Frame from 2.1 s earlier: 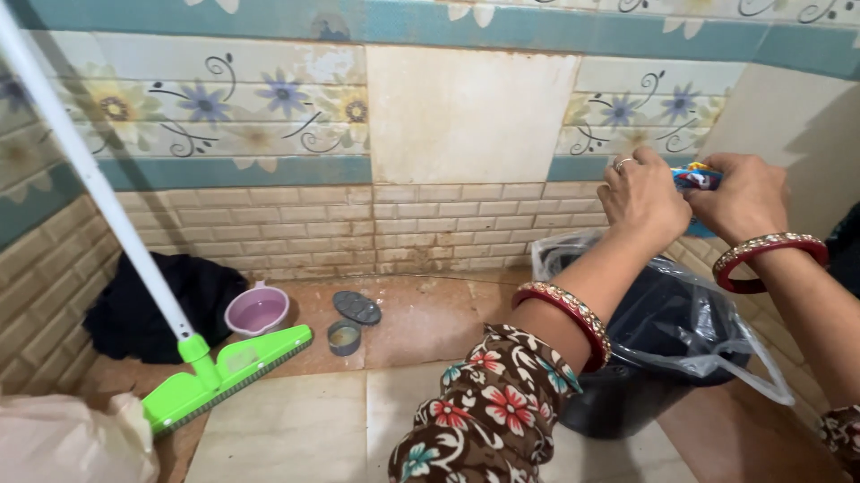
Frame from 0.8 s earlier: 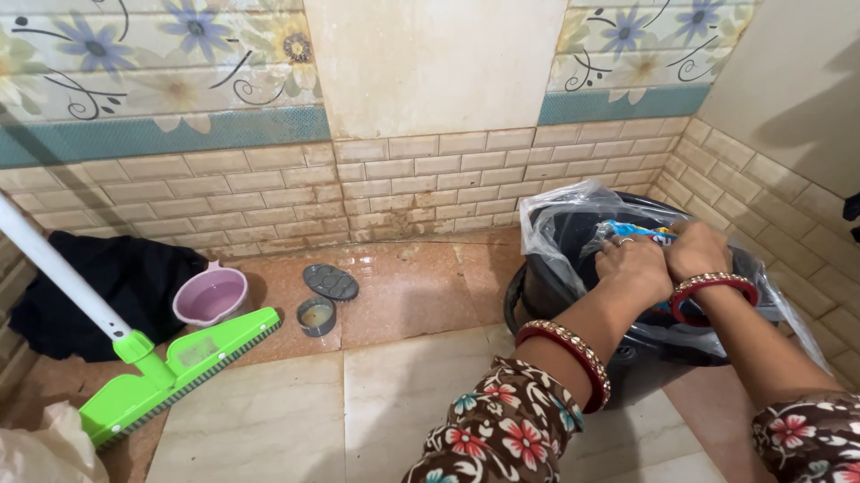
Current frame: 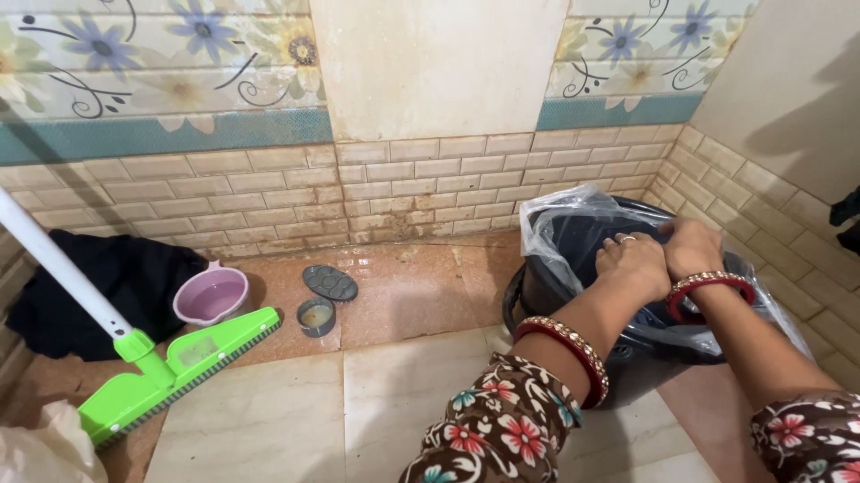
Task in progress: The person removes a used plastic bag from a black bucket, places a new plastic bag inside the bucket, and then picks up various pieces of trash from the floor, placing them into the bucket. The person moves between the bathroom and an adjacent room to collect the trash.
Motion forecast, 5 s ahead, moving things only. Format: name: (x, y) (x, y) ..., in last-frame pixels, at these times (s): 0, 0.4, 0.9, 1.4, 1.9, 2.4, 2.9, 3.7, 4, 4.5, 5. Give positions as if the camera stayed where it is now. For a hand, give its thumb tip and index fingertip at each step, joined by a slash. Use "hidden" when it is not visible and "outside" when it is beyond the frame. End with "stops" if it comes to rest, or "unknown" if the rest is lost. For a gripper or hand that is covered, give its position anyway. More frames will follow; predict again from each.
crumpled blue wrapper: (628, 284) (626, 308) hidden hidden hidden hidden hidden hidden hidden hidden hidden
left hand: (663, 283)/(632, 233) (646, 235)/(619, 187) (550, 225)/(522, 188) (454, 273)/(422, 252) (451, 273)/(418, 259) (391, 326)/(345, 301) (295, 379)/(219, 342) outside outside outside outside
right hand: (656, 241)/(665, 228) (640, 190)/(646, 180) (543, 189)/(546, 184) (444, 256)/(447, 247) (445, 260)/(449, 256) (374, 301)/(372, 296) (256, 345)/(259, 332) outside outside outside outside

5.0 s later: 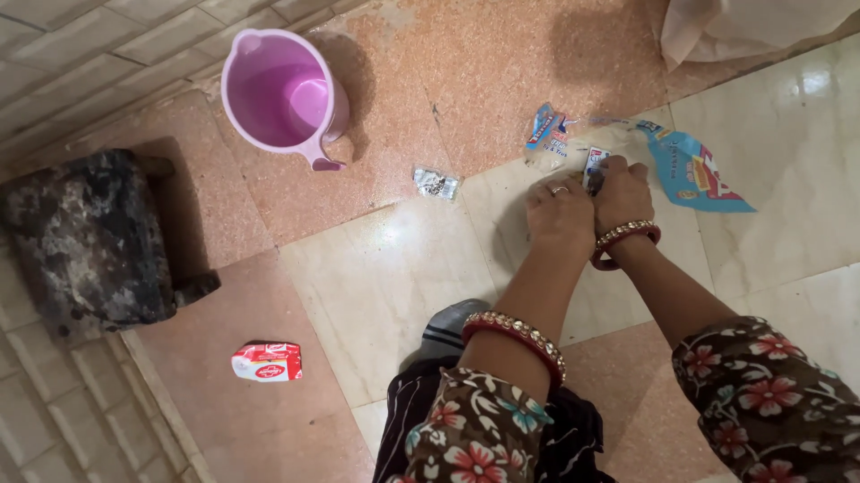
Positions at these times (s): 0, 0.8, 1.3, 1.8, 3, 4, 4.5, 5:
small black and white sachet: (595, 168) (610, 188) outside outside hidden hidden hidden hidden
left hand: (581, 224)/(561, 182) (589, 247)/(572, 192) (767, 361)/(769, 259) outside outside outside (639, 390)/(641, 289) (458, 267)/(445, 215)
right hand: (575, 185)/(607, 165) (588, 194)/(605, 189) (789, 277)/(800, 272) outside outside outside (657, 290)/(683, 295) (451, 209)/(470, 197)

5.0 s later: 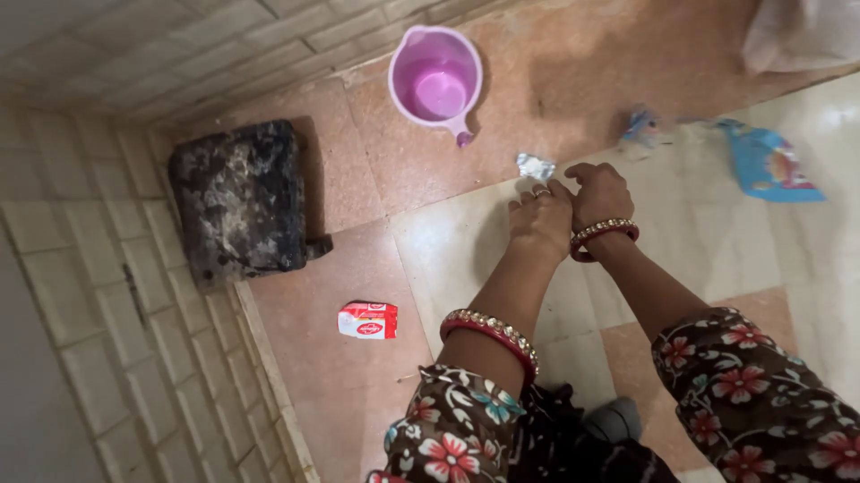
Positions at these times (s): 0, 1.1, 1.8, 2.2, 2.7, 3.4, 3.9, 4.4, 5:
small silver foil sachet: (535, 166) (595, 189) outside outside outside outside hidden hidden hidden
left hand: (560, 234)/(549, 190) (574, 250)/(567, 201) (851, 369)/outside outside outside outside outside outside outside
right hand: (557, 184)/(572, 176) (583, 198)/(593, 191) outside outside outside outside outside outside outside

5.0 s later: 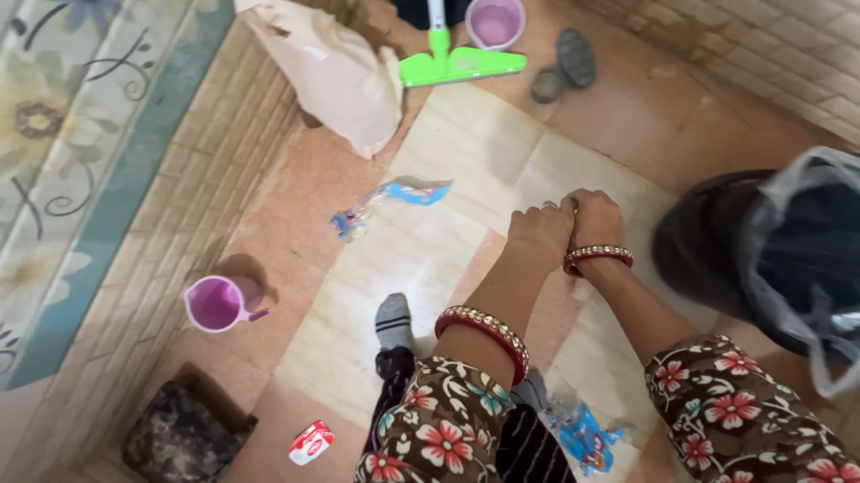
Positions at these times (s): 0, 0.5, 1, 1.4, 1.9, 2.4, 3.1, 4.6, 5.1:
long torn blue and clear wrapper: (395, 195) (395, 195) (395, 195) (391, 202) (445, 174) (577, 162) outside (782, 249) (782, 249)
left hand: (559, 243)/(560, 208) (443, 219)/(437, 194) (409, 223)/(398, 198) (408, 228)/(398, 203) (455, 214)/(449, 182) (590, 215)/(590, 173) outside outside (841, 318)/outside
right hand: (564, 202)/(568, 203) (442, 192)/(445, 189) (407, 203)/(408, 196) (402, 206)/(409, 208) (452, 185)/(461, 194) (598, 178)/(599, 187) outside outside outside

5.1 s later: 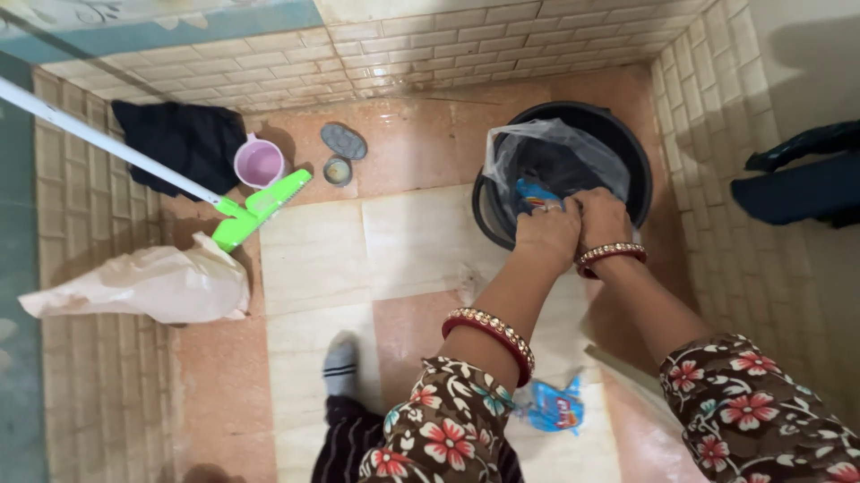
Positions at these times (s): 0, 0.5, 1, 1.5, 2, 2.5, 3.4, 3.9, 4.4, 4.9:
clear plastic scrap: (469, 282) (469, 282) (469, 282) (469, 282) (488, 282) (517, 276) (610, 190) (555, 210) stops
left hand: (568, 244)/(563, 204) (485, 276)/(487, 251) (469, 313)/(466, 284) (465, 321)/(462, 296) (473, 321)/(471, 296) (510, 308)/(508, 283) (603, 235)/(602, 198) (577, 285)/(583, 245) (559, 356)/(579, 318) (566, 460)/(588, 432)
right hand: (567, 206)/(569, 206) (490, 256)/(495, 255) (472, 294)/(472, 285) (463, 310)/(466, 297) (471, 298)/(477, 300) (512, 288)/(515, 292) (610, 201)/(615, 198) (587, 256)/(592, 253) (585, 325)/(595, 325) (591, 445)/(599, 450)

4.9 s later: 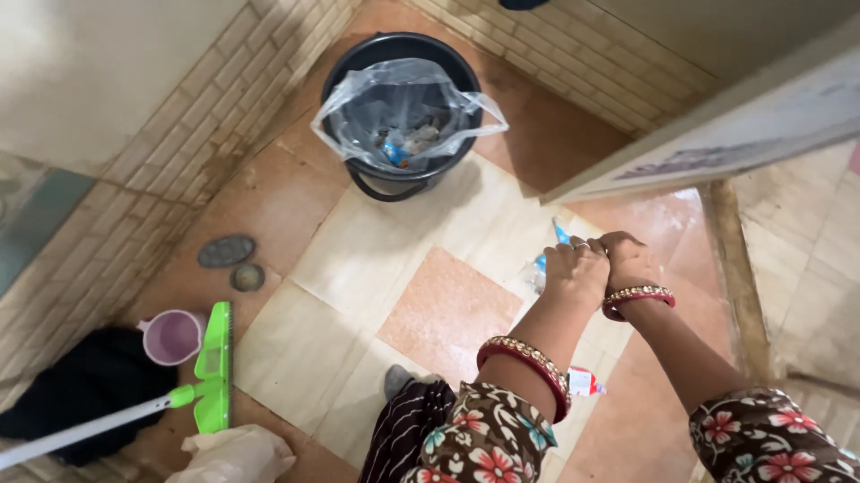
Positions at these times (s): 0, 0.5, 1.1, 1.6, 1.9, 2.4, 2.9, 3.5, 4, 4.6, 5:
red and white soap wrapper: hidden outside outside outside outside outside outside outside outside outside (647, 425)
left hand: (591, 276)/(584, 244) (645, 356)/(645, 321) (698, 478)/(703, 448) outside outside outside outside outside outside outside (615, 469)/(643, 433)
right hand: (593, 249)/(602, 247) (656, 332)/(661, 328) (714, 461)/(713, 461) outside outside outside outside outside outside outside (649, 455)/(654, 457)

